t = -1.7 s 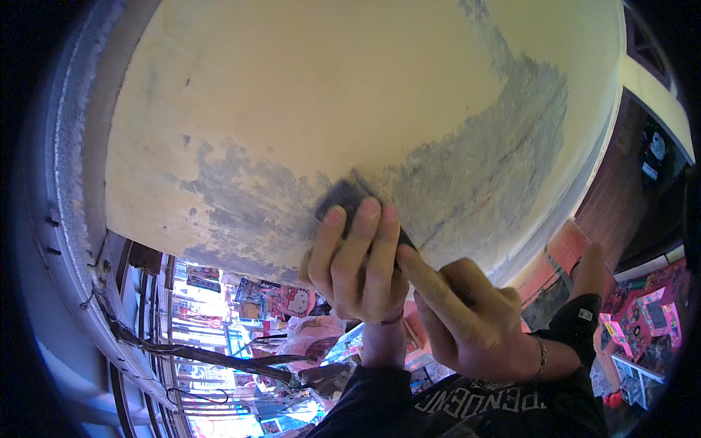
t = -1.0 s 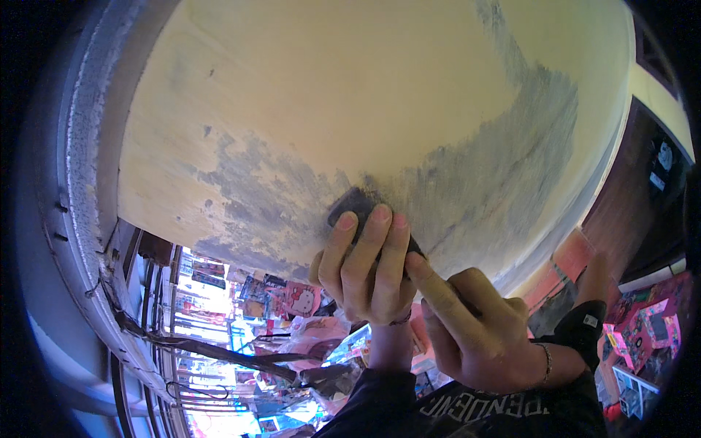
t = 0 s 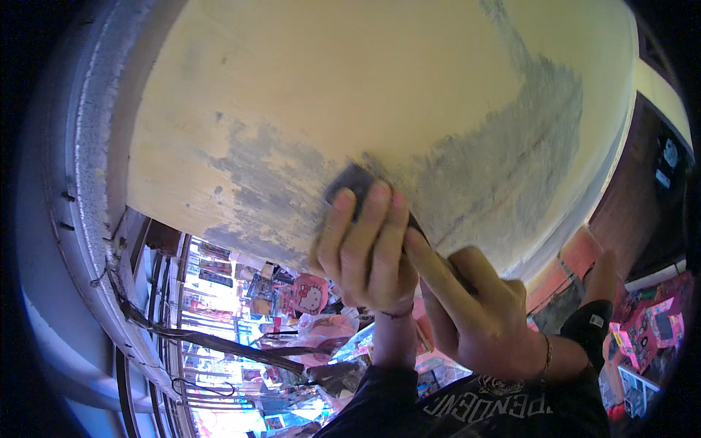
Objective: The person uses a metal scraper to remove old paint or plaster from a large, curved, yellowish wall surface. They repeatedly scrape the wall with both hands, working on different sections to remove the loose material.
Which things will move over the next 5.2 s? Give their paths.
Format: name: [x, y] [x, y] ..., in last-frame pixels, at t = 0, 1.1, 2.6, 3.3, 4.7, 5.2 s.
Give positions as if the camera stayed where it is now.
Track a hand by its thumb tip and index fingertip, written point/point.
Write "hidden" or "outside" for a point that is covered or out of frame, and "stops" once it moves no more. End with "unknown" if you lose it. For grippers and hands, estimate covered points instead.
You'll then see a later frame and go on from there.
metal paint scraper: [407, 228] [417, 215] [417, 220] [420, 213] [404, 204] [400, 199]
left hand: [406, 220]/[403, 194] [409, 211]/[404, 181] [406, 206]/[398, 176] [410, 200]/[399, 169] [395, 189]/[384, 156] [381, 183]/[374, 152]
right hand: [427, 286]/[414, 236] [444, 269]/[423, 224] [444, 273]/[421, 226] [443, 261]/[419, 212] [437, 254]/[410, 200] [438, 255]/[405, 202]

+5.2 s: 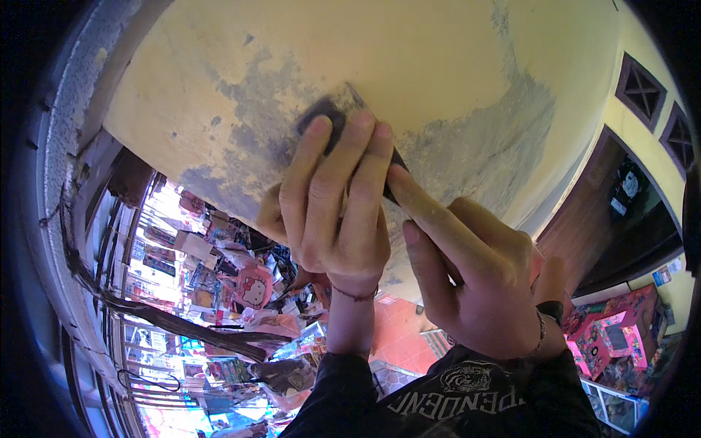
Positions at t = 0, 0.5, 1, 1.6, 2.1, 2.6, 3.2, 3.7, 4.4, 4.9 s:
metal paint scraper: [394, 169] [416, 163] [477, 235] [477, 215] [452, 210] [500, 203] [517, 153] [412, 171] [375, 201] [397, 192]
left hand: [379, 150]/[374, 122] [339, 135]/[310, 107] [364, 198]/[336, 164] [371, 201]/[340, 167] [377, 198]/[336, 164] [357, 153]/[297, 116] [365, 168]/[316, 132] [392, 172]/[384, 141] [394, 180]/[380, 158] [399, 173]/[395, 147]
right hand: [423, 229]/[400, 171] [443, 218]/[439, 162] [482, 270]/[492, 240] [481, 246]/[490, 196] [451, 242]/[461, 190] [462, 207]/[470, 139] [460, 226]/[492, 148] [420, 237]/[404, 172] [403, 268]/[385, 228] [412, 257]/[397, 224]

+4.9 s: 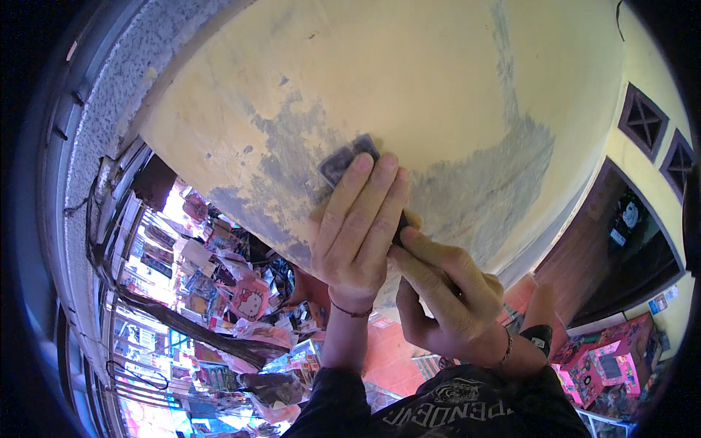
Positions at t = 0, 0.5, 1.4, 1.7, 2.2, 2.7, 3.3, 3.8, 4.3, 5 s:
metal paint scraper: [399, 223] [400, 225] [403, 232] [402, 227] [397, 223] [397, 224] [387, 201] [416, 203] [410, 220] [391, 229]
left hand: [402, 206]/[400, 183] [400, 208]/[402, 180] [400, 208]/[407, 174] [398, 206]/[402, 171] [392, 202]/[394, 166] [391, 197]/[393, 161] [378, 187]/[383, 152] [363, 171]/[380, 136] [390, 200]/[393, 170] [358, 204]/[372, 165]
right hand: [408, 282]/[396, 252] [418, 274]/[397, 253] [418, 274]/[403, 249] [419, 275]/[400, 249] [419, 270]/[397, 254] [416, 266]/[399, 254] [410, 260]/[396, 251] [437, 252]/[427, 242] [428, 271]/[417, 259] [415, 263]/[399, 254]

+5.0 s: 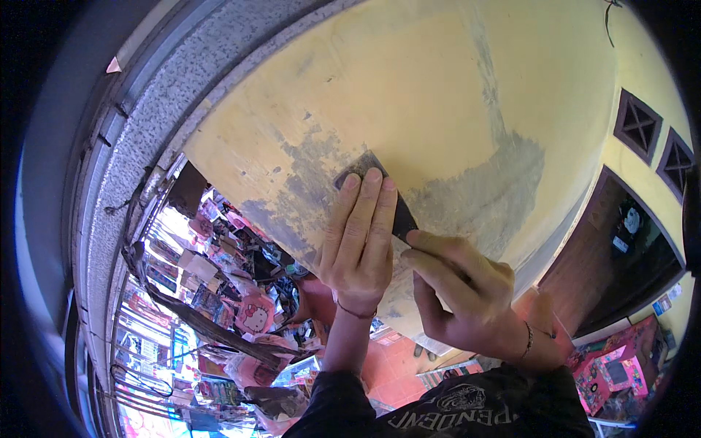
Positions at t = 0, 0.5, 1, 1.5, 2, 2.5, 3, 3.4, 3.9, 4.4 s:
metal paint scraper: [403, 227] [411, 215] [399, 201] [397, 179] [405, 191] [443, 244] [444, 249] [444, 241] [449, 242] [455, 244]
left hand: [374, 207]/[386, 172] [379, 195]/[390, 158] [387, 191]/[387, 157] [369, 175]/[379, 139] [374, 162]/[385, 122] [445, 224]/[445, 196] [451, 233]/[447, 213] [447, 230]/[448, 213] [449, 226]/[452, 212] [454, 224]/[458, 206]
right hand: [425, 257]/[411, 247] [428, 245]/[415, 235] [422, 244]/[409, 233] [422, 233]/[410, 223] [416, 218]/[406, 208] [446, 264]/[445, 254] [448, 274]/[447, 263] [450, 271]/[447, 261] [453, 273]/[450, 259] [455, 267]/[453, 254]

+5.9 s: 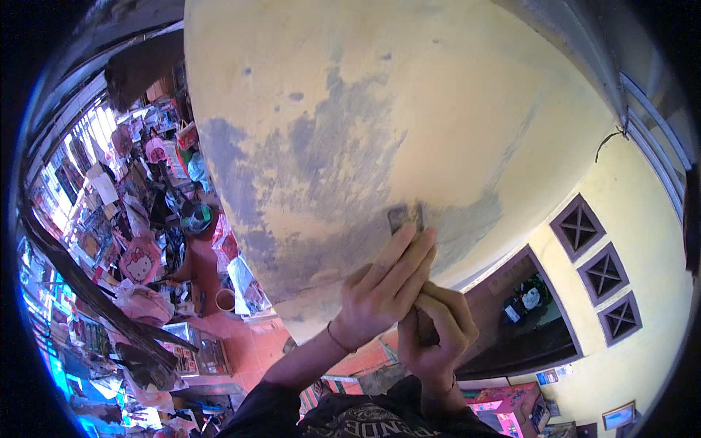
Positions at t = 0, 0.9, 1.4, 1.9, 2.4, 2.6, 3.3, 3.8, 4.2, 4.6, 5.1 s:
metal paint scraper: [417, 272] [424, 268] [424, 262] [415, 272] [412, 267] [407, 279] [421, 269] [415, 257] [414, 266] [414, 251] [416, 262]
left hand: [415, 265]/[429, 249] [417, 256]/[433, 238] [413, 260]/[431, 241] [411, 260]/[425, 238] [412, 258]/[428, 239] [410, 258]/[426, 239] [416, 254]/[428, 234] stops
right hand: [407, 306]/[413, 296] [413, 299]/[417, 288] [411, 301]/[415, 293] [407, 306]/[408, 298] [402, 300]/[407, 289] [399, 305]/[406, 297] [406, 304]/[411, 294] [403, 301]/[409, 290] [401, 296]/[406, 285] [402, 294]/[407, 282] [406, 303]/[412, 293]

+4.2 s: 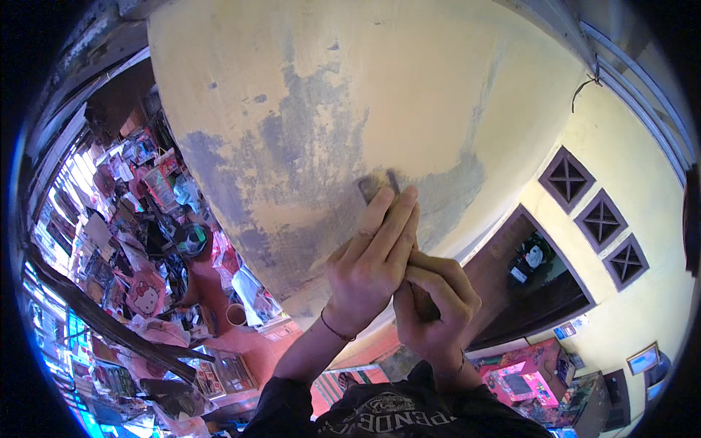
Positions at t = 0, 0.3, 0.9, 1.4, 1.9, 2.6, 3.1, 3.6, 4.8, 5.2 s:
metal paint scraper: [405, 241] [403, 226] [407, 237] [410, 233] [419, 239] [395, 239] [387, 240] [382, 240] [385, 243] [388, 221]
left hand: [403, 227]/[418, 201] [402, 221]/[409, 204] [403, 226]/[414, 204] [406, 224]/[416, 203] [409, 226]/[418, 206] [390, 225]/[403, 205] [391, 227]/[403, 208] [397, 225]/[398, 215] [406, 220]/[401, 219] [398, 212]/[396, 205]
right hand: [399, 272]/[401, 260] [400, 270]/[401, 257] [405, 278]/[408, 266] [407, 273]/[409, 259] [413, 275]/[417, 262] [390, 272]/[394, 262] [387, 276]/[393, 269] [384, 271]/[389, 263] [386, 272]/[394, 263] [389, 262]/[395, 251]

